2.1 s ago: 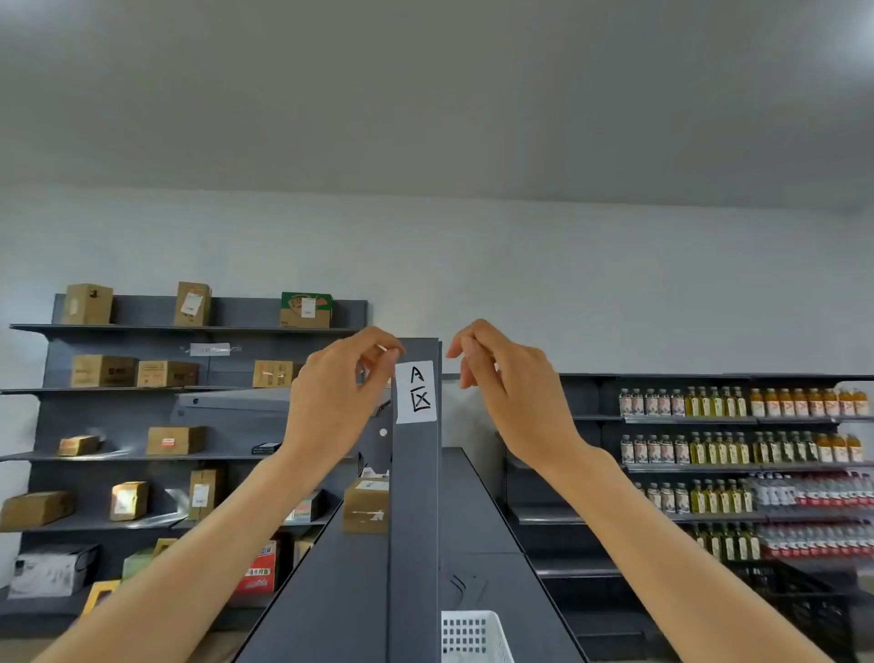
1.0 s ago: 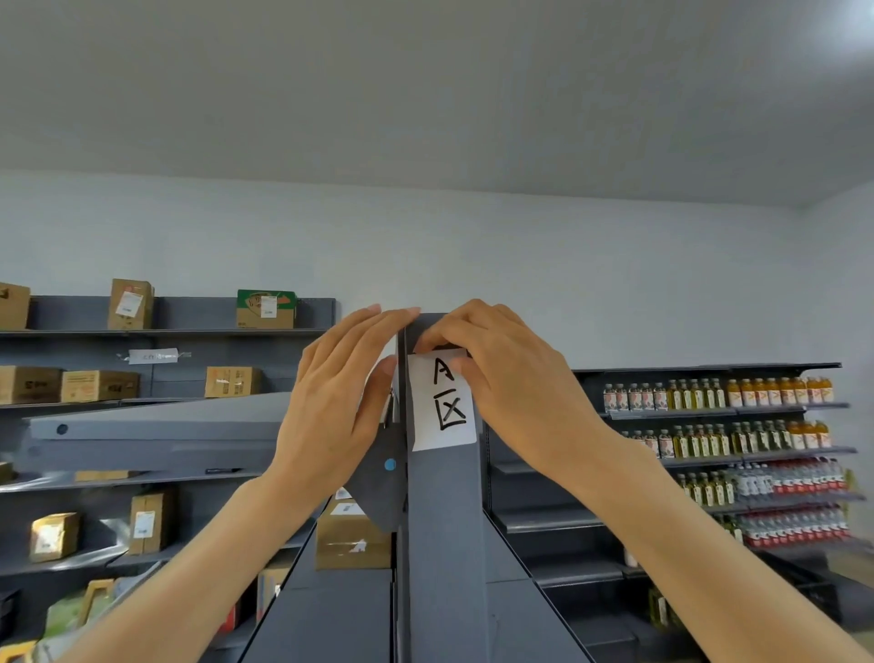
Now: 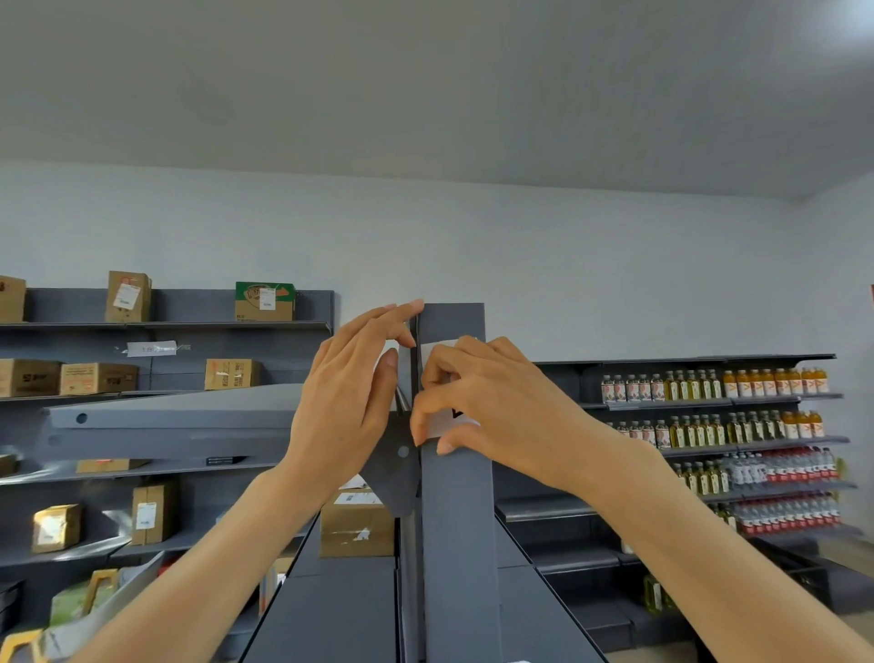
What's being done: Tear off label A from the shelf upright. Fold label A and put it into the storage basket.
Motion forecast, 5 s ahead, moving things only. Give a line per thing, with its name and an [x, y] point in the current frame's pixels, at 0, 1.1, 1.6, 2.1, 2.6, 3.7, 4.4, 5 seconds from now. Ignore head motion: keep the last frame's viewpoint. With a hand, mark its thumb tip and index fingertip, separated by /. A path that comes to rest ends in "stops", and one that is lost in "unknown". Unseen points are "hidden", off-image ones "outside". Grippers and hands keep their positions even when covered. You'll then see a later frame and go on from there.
white paper label marked A: [442, 396] [451, 370] [452, 365] [440, 359] [454, 429] [649, 442] [645, 441] [656, 486]
left hand: [388, 356]/[408, 328] [388, 356]/[412, 333] [388, 355]/[409, 326] [393, 360]/[412, 324] [393, 358]/[450, 376] [633, 434]/[664, 414] [624, 431]/[661, 431] [658, 453]/[656, 461]
right hand: [432, 448]/[411, 434] [432, 439]/[411, 411] [446, 439]/[418, 403] [459, 431]/[447, 410] [511, 434]/[510, 419] [651, 428]/[669, 413] [681, 414]/[658, 411] [667, 460]/[667, 431]

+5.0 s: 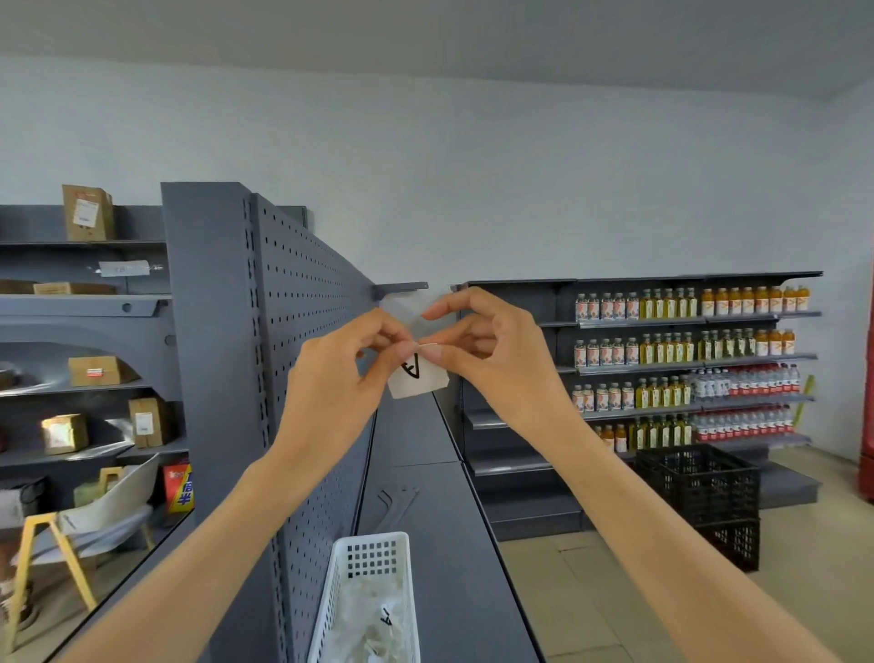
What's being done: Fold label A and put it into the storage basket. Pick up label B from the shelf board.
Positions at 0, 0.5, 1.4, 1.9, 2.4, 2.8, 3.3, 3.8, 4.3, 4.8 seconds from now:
white paper label marked A: [417, 373] [412, 369] [396, 411] [363, 532] hidden hidden hidden hidden hidden hidden
left hand: [415, 341]/[413, 348] [392, 357]/[406, 356] [392, 403]/[407, 370] [346, 434]/[365, 424] [210, 491]/[248, 489] [127, 588]/[151, 585] outside outside outside outside
right hand: [423, 347]/[430, 320] [445, 336]/[434, 324] [398, 413]/[403, 378] [379, 512]/[369, 523] [302, 531]/[301, 567] outside outside/[229, 643] outside outside outside

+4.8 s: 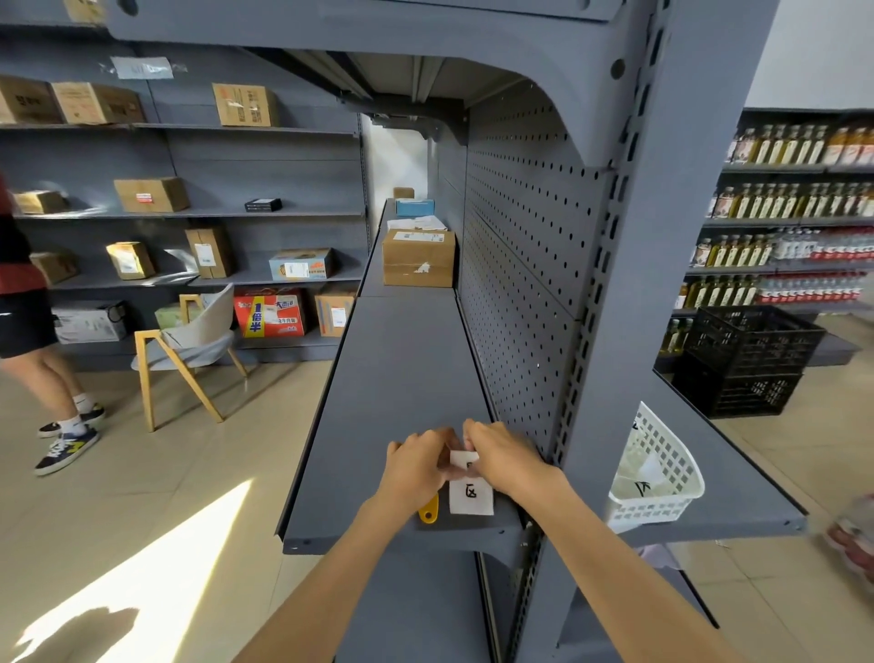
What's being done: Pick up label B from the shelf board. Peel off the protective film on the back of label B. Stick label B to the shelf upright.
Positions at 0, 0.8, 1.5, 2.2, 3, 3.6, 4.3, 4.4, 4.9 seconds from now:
white paper label marked B: [470, 487] [441, 393] [631, 395] [832, 428] outside outside outside outside outside
translucent backing film: hidden hidden hidden hidden [872, 436] [726, 423] [615, 418] [611, 423] hidden
left hand: [466, 464]/[455, 448] [451, 344]/[450, 350] [607, 327]/[600, 331] [765, 354]/[761, 363] outside/[840, 387] [837, 344]/[826, 370] [829, 242]/[852, 266] [824, 239]/[845, 267] [840, 211]/[829, 234]
right hand: [477, 463]/[474, 449] [473, 346]/[472, 347] [635, 329]/[637, 360] [792, 360]/[813, 394] outside [763, 369]/[753, 386] [650, 409]/[638, 422] [645, 398]/[632, 405] outside

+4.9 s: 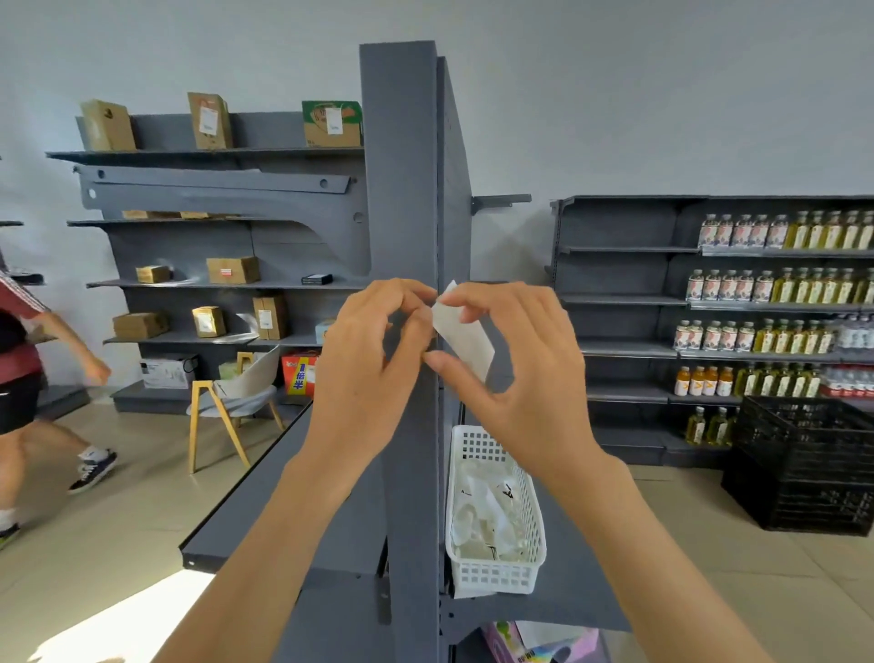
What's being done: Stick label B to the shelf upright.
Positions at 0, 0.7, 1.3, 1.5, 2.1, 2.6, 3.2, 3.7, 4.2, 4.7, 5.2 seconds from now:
white paper label marked B: [464, 335] [404, 252] [400, 158] [393, 152] [394, 144] stops
left hand: [421, 312]/[434, 326] [376, 220]/[365, 192] [373, 107]/[360, 104] [368, 98]/[355, 92] [370, 88]/[357, 79] [375, 83]/[360, 81] [376, 76]/[360, 49] [391, 118]/[363, 68] [403, 178]/[367, 98] [387, 185]/[353, 105] [390, 192]/[361, 119]
right hand: [441, 341]/[455, 300] [429, 235]/[444, 210] [430, 101]/[438, 122] [423, 94]/[433, 113] [423, 85]/[433, 102] [423, 85]/[436, 102] [398, 65]/[440, 48] [405, 114]/[437, 42] [413, 174]/[436, 96] [409, 181]/[433, 100] [394, 192]/[434, 111]

